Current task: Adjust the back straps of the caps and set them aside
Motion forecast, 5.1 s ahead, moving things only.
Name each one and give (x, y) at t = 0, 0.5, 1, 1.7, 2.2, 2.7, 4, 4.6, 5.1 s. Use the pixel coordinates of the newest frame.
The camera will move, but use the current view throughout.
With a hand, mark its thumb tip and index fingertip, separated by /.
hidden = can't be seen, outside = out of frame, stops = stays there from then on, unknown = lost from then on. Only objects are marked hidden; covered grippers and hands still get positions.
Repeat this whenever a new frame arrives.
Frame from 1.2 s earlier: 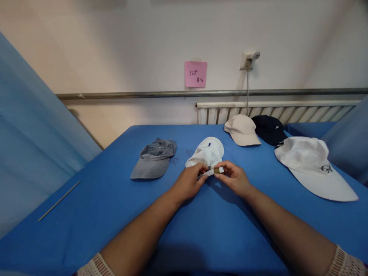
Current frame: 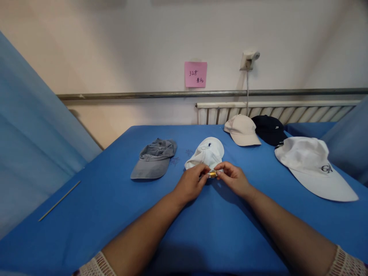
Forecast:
left hand: (209, 176)/(211, 174) (211, 181)/(210, 179) (210, 180)/(208, 178) (208, 173)/(208, 169) (210, 176)/(207, 173) (205, 166)/(202, 164) (205, 169)/(204, 165) (202, 167)/(202, 164) (201, 167)/(202, 164)
right hand: (216, 172)/(215, 170) (215, 173)/(217, 173) (217, 170)/(219, 170) (241, 163)/(234, 160) unknown

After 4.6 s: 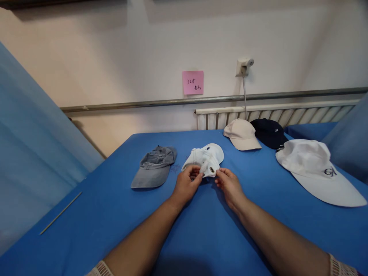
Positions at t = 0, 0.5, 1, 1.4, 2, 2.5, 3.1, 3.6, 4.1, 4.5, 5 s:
left hand: (203, 174)/(203, 171) (202, 174)/(202, 171) (205, 177)/(206, 174) (208, 179)/(207, 176) (205, 177)/(205, 175) (205, 181)/(206, 176) (204, 176)/(205, 173) (203, 175)/(202, 178) (203, 178)/(199, 184) stops

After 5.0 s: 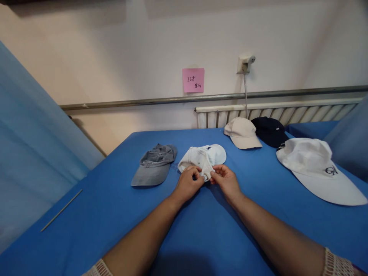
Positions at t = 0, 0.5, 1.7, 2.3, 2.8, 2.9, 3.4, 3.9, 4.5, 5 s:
left hand: (203, 178)/(199, 182) (204, 177)/(200, 181) (206, 176)/(202, 173) (204, 178)/(208, 173) (207, 181)/(204, 173) (207, 181)/(204, 174) (205, 175)/(208, 171) (208, 176)/(204, 172) stops
right hand: (210, 171)/(213, 169) (209, 172)/(212, 170) (217, 167)/(220, 166) (218, 167)/(221, 166) (220, 166)/(224, 165) (220, 166)/(223, 166) (214, 169)/(224, 161) (207, 177)/(220, 161) stops

